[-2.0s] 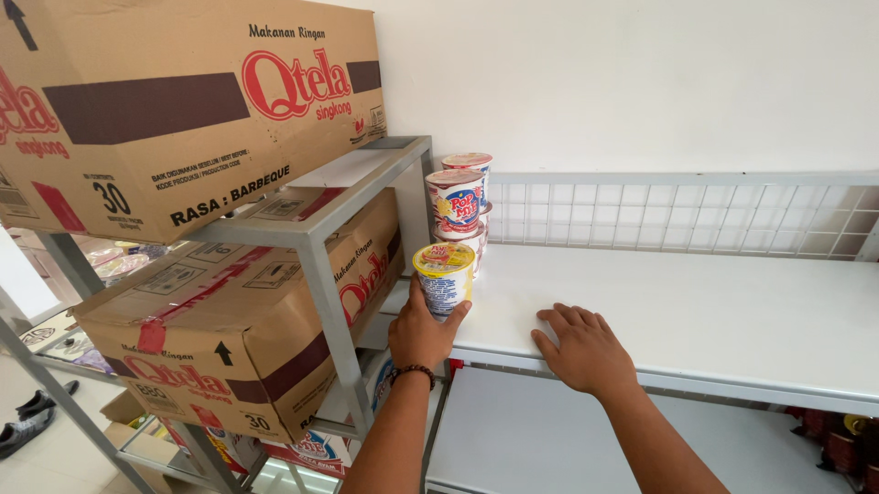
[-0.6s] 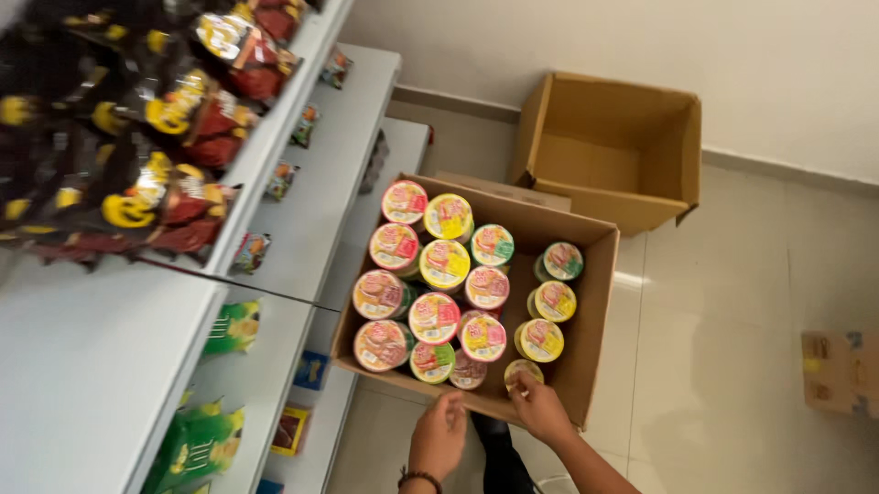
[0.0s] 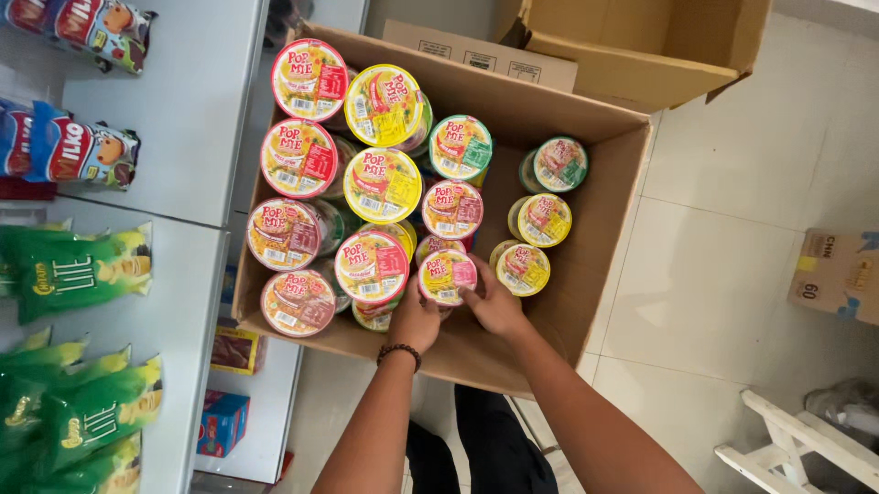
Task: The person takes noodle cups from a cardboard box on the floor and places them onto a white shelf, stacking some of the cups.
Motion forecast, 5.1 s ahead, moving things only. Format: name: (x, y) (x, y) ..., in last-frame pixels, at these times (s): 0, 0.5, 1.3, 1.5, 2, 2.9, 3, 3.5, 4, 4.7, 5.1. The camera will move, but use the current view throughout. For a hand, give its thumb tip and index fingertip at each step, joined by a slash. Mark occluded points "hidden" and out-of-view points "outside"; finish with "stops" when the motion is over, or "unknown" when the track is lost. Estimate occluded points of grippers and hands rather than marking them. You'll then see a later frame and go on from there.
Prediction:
pink Pop Mie noodle cup: (446, 277) (484, 287) (473, 327) (460, 325) (438, 335) (251, 199) (78, 226) hidden hidden hidden hidden
left hand: (434, 300)/(420, 273) (449, 325)/(445, 277) (426, 343)/(413, 278) (406, 310)/(386, 281) (359, 366)/(352, 297) (195, 345)/(113, 197) outside unknown
right hand: (460, 291)/(465, 258) (501, 310)/(510, 264) (510, 352)/(513, 265) (515, 312)/(508, 258) (492, 327)/(499, 265) (369, 310)/(431, 76) (297, 329)/(368, 53) unknown

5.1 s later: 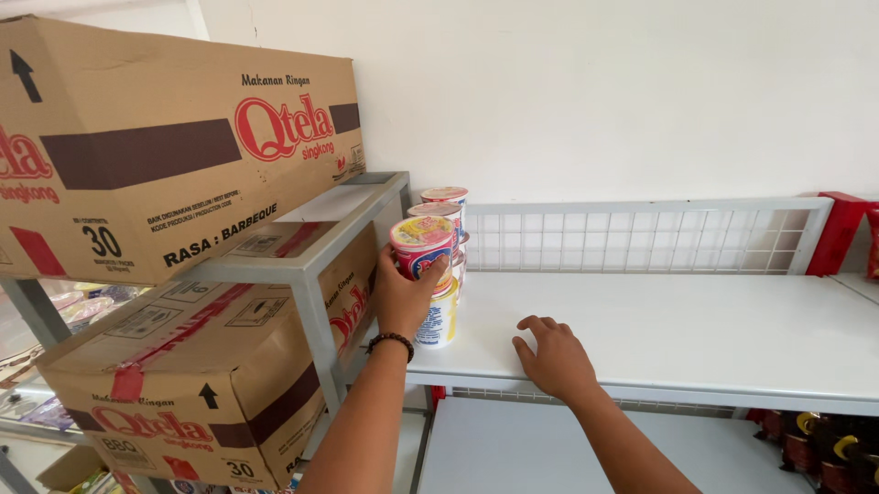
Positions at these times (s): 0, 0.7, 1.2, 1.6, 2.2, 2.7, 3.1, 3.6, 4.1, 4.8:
left hand: (451, 261)/(397, 245) (444, 262)/(395, 239) (498, 365)/(464, 327) outside outside outside outside outside outside outside
right hand: (518, 341)/(521, 329) (505, 342)/(507, 339) (515, 344)/(512, 341) outside outside outside outside outside outside outside

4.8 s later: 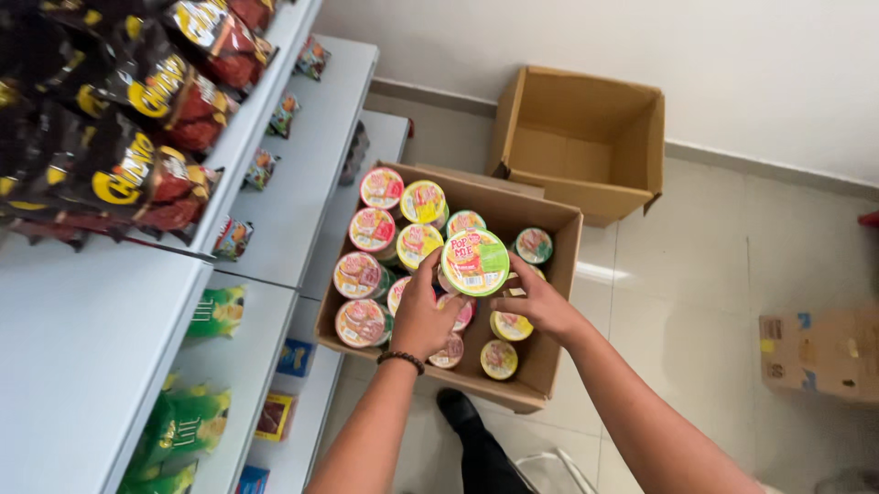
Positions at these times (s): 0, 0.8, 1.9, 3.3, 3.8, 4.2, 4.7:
green Pop Mie noodle cup: (474, 265) (223, 250) hidden hidden hidden hidden hidden
left hand: (468, 298)/(444, 248) (196, 251)/(178, 233) unknown
right hand: (486, 303)/(494, 249) (274, 249)/(282, 187) outside unknown

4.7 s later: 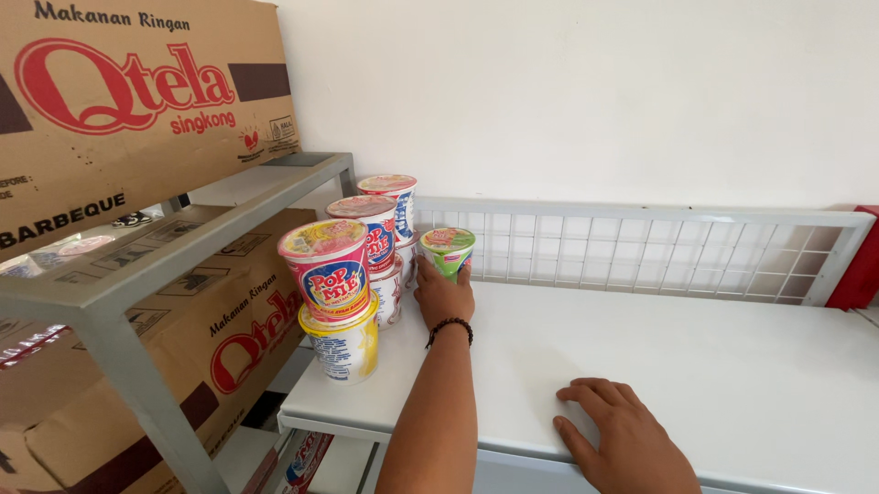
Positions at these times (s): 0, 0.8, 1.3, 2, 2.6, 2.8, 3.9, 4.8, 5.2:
left hand: (465, 268)/(417, 259) (514, 339)/(494, 316) outside outside outside outside outside outside outside
right hand: (562, 422)/(558, 400) (565, 428)/(563, 411) outside outside outside outside outside outside outside

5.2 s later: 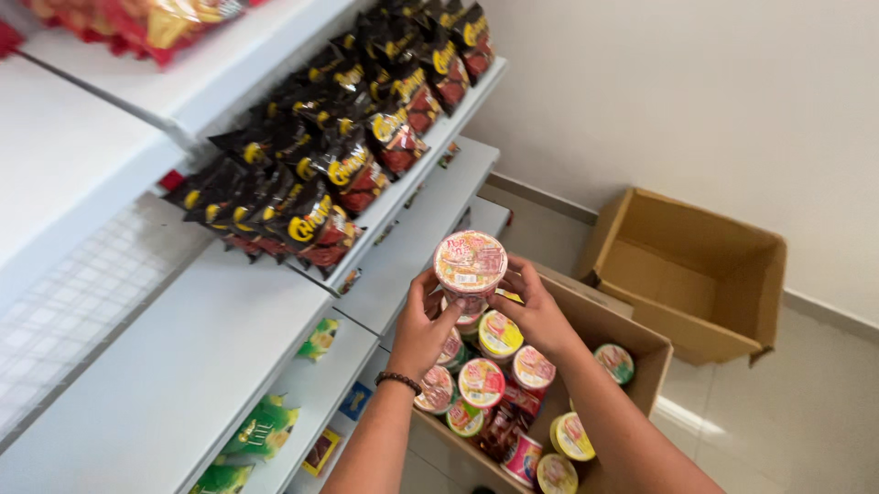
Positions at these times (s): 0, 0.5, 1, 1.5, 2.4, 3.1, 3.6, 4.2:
brown-and-white Pop Mie noodle cup: (470, 269) (251, 231) outside hidden outside outside outside hidden
left hand: (468, 302)/(439, 265) (303, 283)/(207, 228) outside unknown
right hand: (485, 300)/(495, 256) (315, 265)/(316, 189) outside outside outside outside outside outside

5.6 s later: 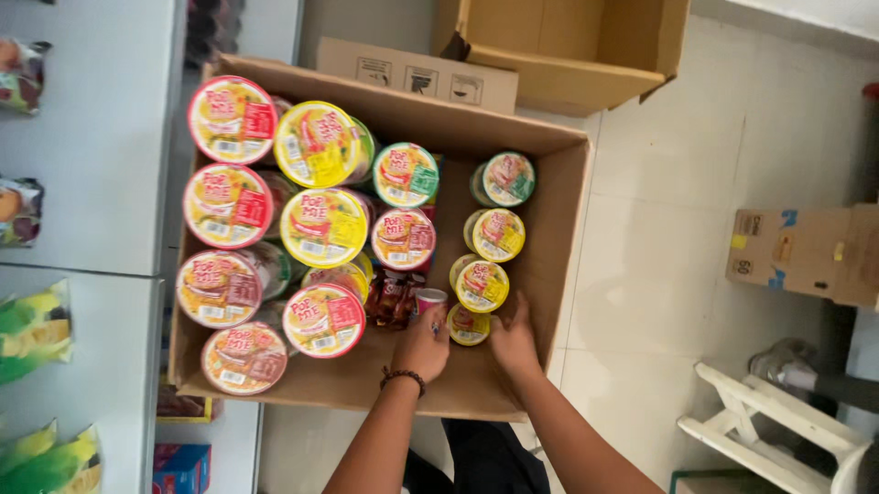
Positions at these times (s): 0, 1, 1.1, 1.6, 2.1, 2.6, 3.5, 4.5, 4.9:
yellow-and-white Pop Mie noodle cup: (482, 285) (473, 273) (470, 276) (464, 278) (459, 295) (434, 278) hidden hidden hidden
left hand: (447, 327)/(445, 314) (450, 297)/(444, 262) (454, 300)/(441, 265) (453, 304)/(431, 267) (441, 288)/(422, 284) (404, 355)/(374, 277) unknown
right hand: (491, 323)/(516, 295) (487, 307)/(497, 260) (487, 306)/(494, 256) (474, 305)/(485, 262) (486, 290)/(487, 272) (466, 314)/(481, 248) unknown

